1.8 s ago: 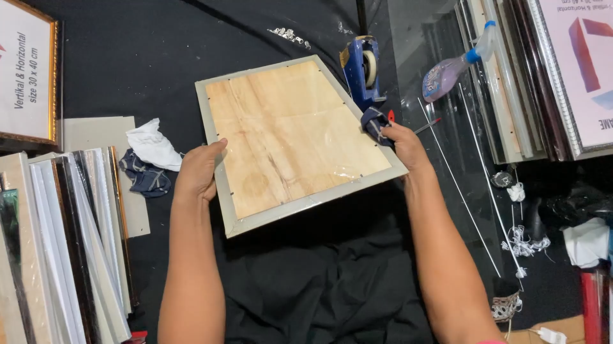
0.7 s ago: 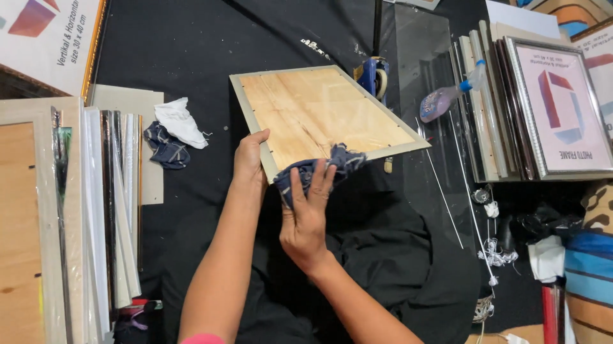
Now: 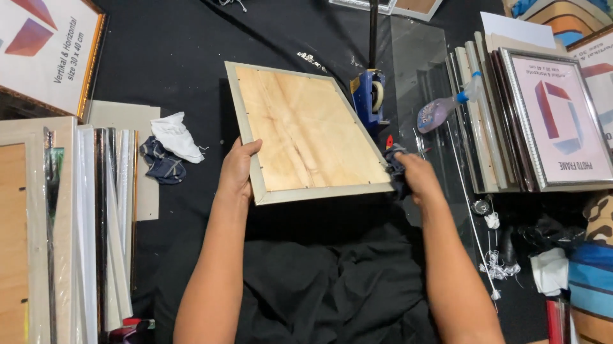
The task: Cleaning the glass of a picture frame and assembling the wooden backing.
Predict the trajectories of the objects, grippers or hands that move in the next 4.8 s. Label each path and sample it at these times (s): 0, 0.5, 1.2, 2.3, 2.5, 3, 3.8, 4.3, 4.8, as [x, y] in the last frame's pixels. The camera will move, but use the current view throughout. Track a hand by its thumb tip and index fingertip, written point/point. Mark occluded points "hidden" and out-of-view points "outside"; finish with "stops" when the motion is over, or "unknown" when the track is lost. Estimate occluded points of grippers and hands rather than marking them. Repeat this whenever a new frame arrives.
brown and gold picture frame with wooden backing: [305, 132] [300, 132] [291, 132] [332, 106] [341, 104] [326, 98] [315, 100] [319, 133] [309, 166]
dark blue checked cloth: [397, 170] [360, 186] [323, 203] [336, 165] [354, 146] [350, 49] [341, 55] [387, 111] [396, 176]
left hand: [262, 141]/[250, 129] [270, 141]/[255, 117] [279, 138]/[265, 106] [301, 202]/[308, 124] [298, 204]/[311, 125] [284, 197]/[306, 128] [267, 181]/[282, 116] [209, 176]/[242, 125] [167, 158]/[180, 139]
right hand: [393, 153]/[396, 153] [354, 163]/[360, 167] [320, 178]/[322, 187] [340, 158]/[344, 153] [357, 164]/[358, 148] [358, 66]/[345, 58] [343, 53]/[339, 59] [400, 97]/[386, 99] [415, 163]/[410, 152]

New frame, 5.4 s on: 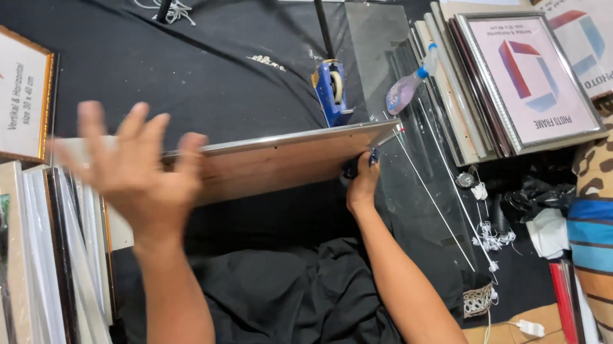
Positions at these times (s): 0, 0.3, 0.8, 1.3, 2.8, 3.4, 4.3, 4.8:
brown and gold picture frame with wooden backing: [254, 164] [269, 164] [270, 160] [256, 166] [298, 125] [292, 127] [288, 130] [291, 133]
dark blue checked cloth: [356, 166] [370, 147] [350, 180] [354, 170] [391, 141] [390, 136] [385, 137] [413, 123]
left hand: [199, 134]/[165, 120] [259, 151]/[231, 146] [261, 149]/[233, 146] [241, 150]/[216, 156] [209, 155]/[215, 155] [205, 159]/[212, 154] [217, 152]/[219, 150] [209, 142]/[206, 138]
right hand: [370, 152]/[364, 143] [393, 144]/[383, 136] [359, 145]/[350, 150] [369, 147]/[358, 152] [411, 123]/[404, 112] [402, 127]/[395, 119] [395, 124]/[389, 118] [432, 112]/[421, 103]

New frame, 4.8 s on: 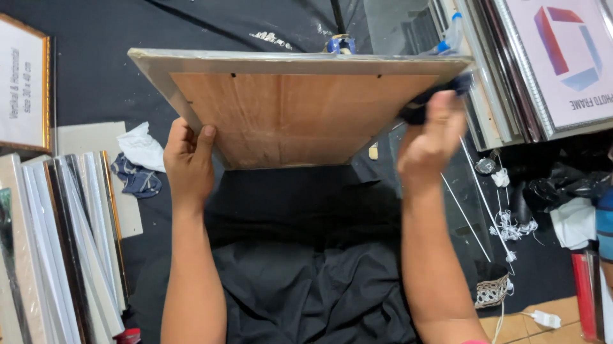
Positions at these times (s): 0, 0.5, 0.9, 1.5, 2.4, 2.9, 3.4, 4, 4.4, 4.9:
brown and gold picture frame with wooden backing: [295, 115] [298, 118] [305, 145] [285, 156] [265, 143] [260, 141] [254, 138] [248, 135] stops
dark blue checked cloth: [431, 101] [365, 163] [380, 166] [375, 121] [362, 148] [346, 154] [335, 156] [327, 146] [314, 170] [290, 174]
left hand: [206, 127]/[204, 123] [199, 123]/[205, 118] [196, 130]/[233, 150] [186, 156]/[191, 153] [188, 138]/[188, 147] [206, 137]/[197, 140] [204, 137]/[179, 141] [196, 130]/[179, 117] [213, 220]/[200, 179] [212, 222]/[199, 180]
right hand: [454, 88]/[441, 77] [385, 106]/[368, 108] [381, 139]/[378, 139] [379, 131]/[367, 135] [353, 159]/[352, 151] [339, 164]/[341, 155] [330, 169]/[335, 161] [330, 150]/[335, 158] [322, 167]/[331, 152] [266, 189]/[277, 162]

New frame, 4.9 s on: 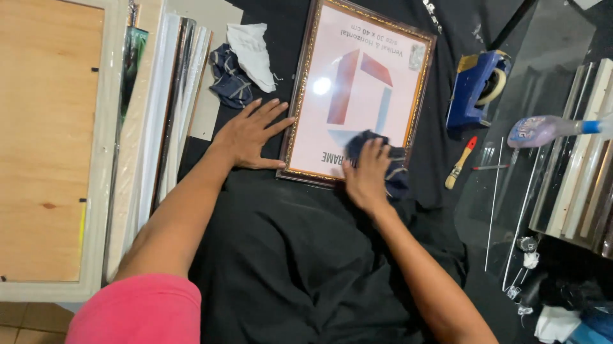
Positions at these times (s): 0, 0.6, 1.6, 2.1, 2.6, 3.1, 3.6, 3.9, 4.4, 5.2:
dark blue checked cloth: [377, 161] [374, 178] [321, 139] [329, 43] [339, 35] [409, 70] [395, 165] [375, 152] [352, 116] [380, 85]
left hand: [285, 167]/[295, 119] [284, 153]/[295, 118] [277, 139]/[287, 107] [280, 141]/[286, 109] [280, 136]/[287, 105] [281, 136]/[289, 105] [281, 140]/[287, 108] [285, 150]/[286, 109] stops
right hand: [346, 162]/[369, 142] [356, 207]/[354, 183] [285, 155]/[286, 128] [297, 31]/[314, 6] [336, 12]/[349, 0] [424, 48]/[439, 42] [393, 168]/[411, 153] [357, 163]/[377, 146] [345, 128]/[359, 109] [370, 92]/[386, 79]

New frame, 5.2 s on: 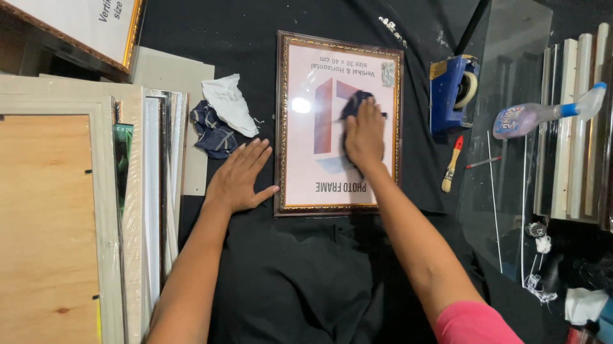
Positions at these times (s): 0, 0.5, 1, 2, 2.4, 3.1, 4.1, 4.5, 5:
dark blue checked cloth: [358, 109] [308, 119] [387, 101] [394, 78] [313, 83] [390, 185] [386, 191] [401, 200] [405, 191]
left hand: [279, 188]/[271, 149] [280, 189]/[273, 149] [280, 189]/[273, 148] [280, 185]/[273, 144] [275, 177]/[273, 146] [275, 168]/[268, 144] [375, 164]/[343, 137] [347, 164]/[308, 153] [332, 148]/[287, 138]
right hand: [350, 117]/[363, 101] [276, 115]/[296, 94] [379, 96]/[400, 84] [397, 66]/[410, 62] [292, 79]/[303, 59] [391, 194]/[401, 174] [393, 196]/[396, 180] [415, 202]/[416, 186] [423, 181]/[417, 170]

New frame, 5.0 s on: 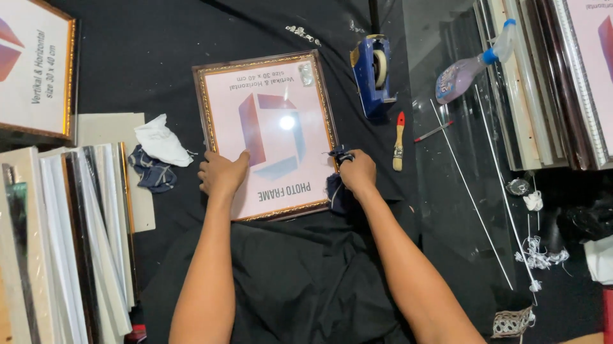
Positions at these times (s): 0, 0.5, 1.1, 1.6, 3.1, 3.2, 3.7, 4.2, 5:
brown and gold picture frame with wooden backing: [269, 134] [266, 135] [267, 132] [269, 124] [367, 121] [367, 120] [363, 120] [360, 117] [261, 113]
dark blue checked cloth: [338, 178] [340, 179] [342, 178] [371, 177] hidden hidden hidden hidden [295, 180]
left hand: [247, 154]/[209, 156] [218, 137]/[209, 155] [210, 136]/[213, 152] [204, 130]/[207, 151] [336, 201]/[313, 178] [337, 202]/[313, 178] [329, 201]/[310, 176] [329, 201]/[313, 176] [206, 150]/[206, 131]
right hand: [349, 163]/[348, 154] [347, 158]/[349, 156] [334, 148]/[350, 154] [341, 132]/[358, 139] [394, 149]/[400, 159] [394, 151]/[402, 160] [390, 147]/[400, 158] [379, 139]/[391, 152] [295, 156]/[290, 162]

